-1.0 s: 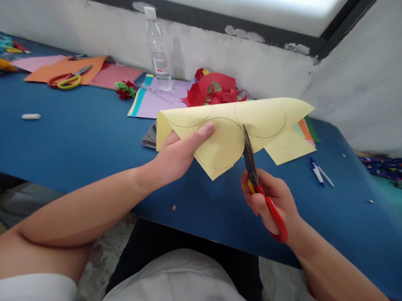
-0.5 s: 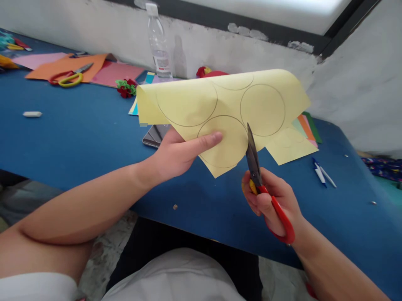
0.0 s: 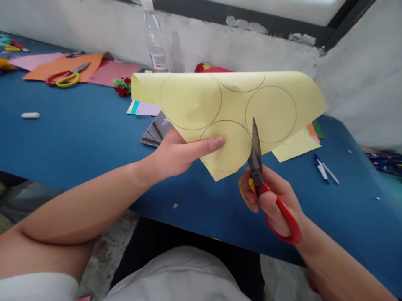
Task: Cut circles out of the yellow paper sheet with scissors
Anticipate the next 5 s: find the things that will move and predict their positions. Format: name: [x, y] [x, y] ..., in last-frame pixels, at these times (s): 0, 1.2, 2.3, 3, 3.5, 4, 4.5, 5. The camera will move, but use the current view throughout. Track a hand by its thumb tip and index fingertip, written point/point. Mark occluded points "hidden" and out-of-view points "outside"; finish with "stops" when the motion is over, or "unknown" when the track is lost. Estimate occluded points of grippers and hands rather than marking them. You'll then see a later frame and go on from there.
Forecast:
yellow paper sheet with drawn circles: [231, 110] [232, 111] [231, 110] [231, 110] [230, 110] [226, 113] [233, 98] [235, 81]
left hand: [228, 145]/[234, 119] [228, 143]/[234, 120] [228, 143]/[232, 119] [224, 141]/[231, 115] [223, 141]/[229, 116] [222, 144]/[229, 121] [223, 148]/[233, 133] [225, 157]/[236, 137]
right hand: [259, 196]/[241, 186] [258, 194]/[242, 188] [254, 193]/[244, 188] [253, 196]/[245, 188] [254, 196]/[245, 190] [258, 192]/[244, 186] [264, 192]/[249, 185] [262, 200]/[259, 196]

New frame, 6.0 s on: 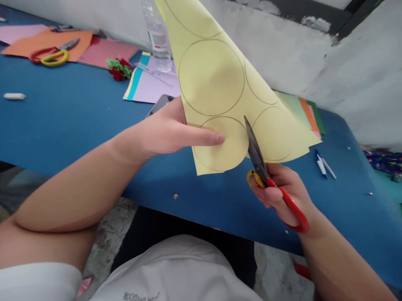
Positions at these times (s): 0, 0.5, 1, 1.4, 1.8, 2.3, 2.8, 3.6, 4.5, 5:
yellow paper sheet with drawn circles: [231, 90] [229, 91] [241, 106] [238, 103] [229, 99] [225, 95] [240, 105] [236, 104] [251, 119] [253, 123]
scissors with red and yellow handles: [263, 174] [262, 175] [264, 173] [264, 172] [267, 168] [269, 168] [270, 172] [267, 170] [263, 178] [260, 178]
left hand: [234, 143]/[242, 118] [235, 144]/[243, 107] [229, 142]/[239, 105] [232, 140]/[239, 113] [223, 130]/[238, 118] [224, 135]/[231, 73] [216, 131]/[238, 86] [215, 137]/[245, 84] [225, 152]/[260, 111] [225, 156]/[266, 118]
right hand: [261, 188]/[263, 191] [263, 190]/[263, 193] [262, 189]/[264, 192] [264, 189]/[264, 193] [261, 178]/[270, 183] [276, 171]/[265, 186] [278, 169]/[271, 191] [279, 181]/[258, 181] [271, 189]/[251, 186] [264, 191]/[252, 186]

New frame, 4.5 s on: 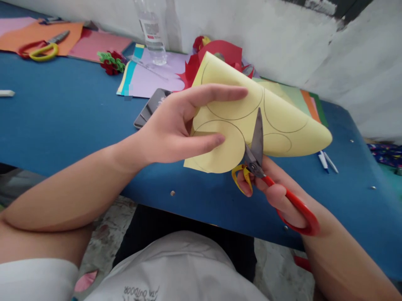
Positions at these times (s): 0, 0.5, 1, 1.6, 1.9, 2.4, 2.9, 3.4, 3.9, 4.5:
yellow paper sheet with drawn circles: [248, 110] [250, 115] [247, 115] [243, 115] [243, 117] [241, 118] [251, 119] [250, 120] [250, 120] [251, 125]
left hand: [221, 147]/[258, 101] [221, 152]/[264, 108] [219, 152]/[262, 105] [221, 155]/[273, 103] [223, 153]/[270, 106] [217, 155]/[272, 105] [218, 156]/[270, 107] [211, 155]/[264, 105] [214, 155]/[270, 108] [211, 149]/[250, 106]
right hand: [269, 185]/[249, 182] [261, 187]/[251, 182] [261, 188]/[247, 179] [256, 184]/[247, 179] [256, 185]/[249, 179] [258, 186]/[246, 178] [256, 186]/[249, 178] [257, 187]/[251, 181] [258, 189]/[253, 184] [258, 191]/[253, 185]

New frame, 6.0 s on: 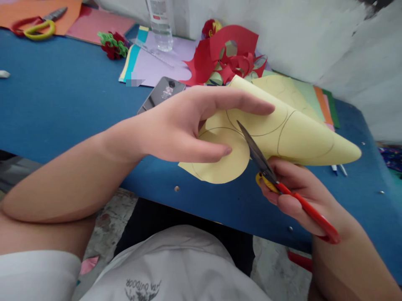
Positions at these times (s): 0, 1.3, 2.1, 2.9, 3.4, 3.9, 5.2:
yellow paper sheet with drawn circles: [267, 127] [269, 132] [261, 118] [265, 124] [265, 127] [263, 130] [264, 132]
scissors with red and yellow handles: [274, 181] [281, 182] [282, 183] [280, 188] [281, 190] hidden [284, 190]
left hand: [222, 147]/[271, 110] [224, 152]/[278, 119] [218, 155]/[289, 115] [223, 160]/[294, 114] [229, 164]/[288, 119] [228, 166]/[289, 122] [223, 171]/[293, 131]
right hand: [275, 197]/[269, 193] [280, 203]/[275, 196] [296, 206]/[276, 195] [294, 213]/[271, 203] [300, 221]/[251, 200] unknown

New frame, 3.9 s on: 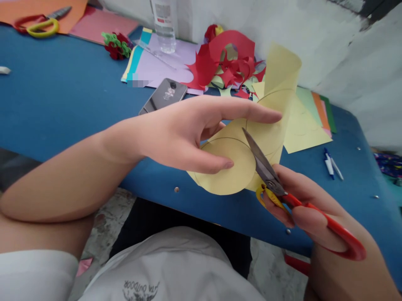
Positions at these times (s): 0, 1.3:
left hand: [230, 168]/[289, 127] [224, 173]/[293, 135]

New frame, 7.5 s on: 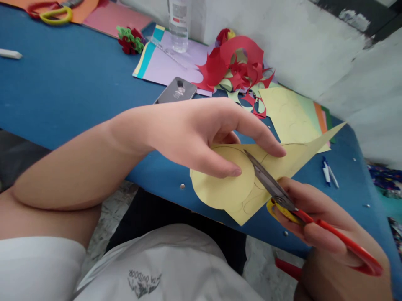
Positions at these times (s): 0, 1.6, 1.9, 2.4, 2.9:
yellow paper sheet with drawn circles: [251, 177] [251, 177] [256, 153] [269, 138] [279, 127]
scissors with red and yellow handles: [290, 207] [290, 202] [305, 184] [304, 168] [308, 183]
left hand: [232, 171]/[281, 172] [227, 174]/[281, 157] [258, 142]/[276, 103] [273, 149]/[267, 141] [256, 141]/[255, 136]
right hand: [319, 239]/[284, 220] [309, 232]/[281, 214] [321, 205]/[283, 185] [292, 183]/[286, 168] [309, 212]/[287, 180]

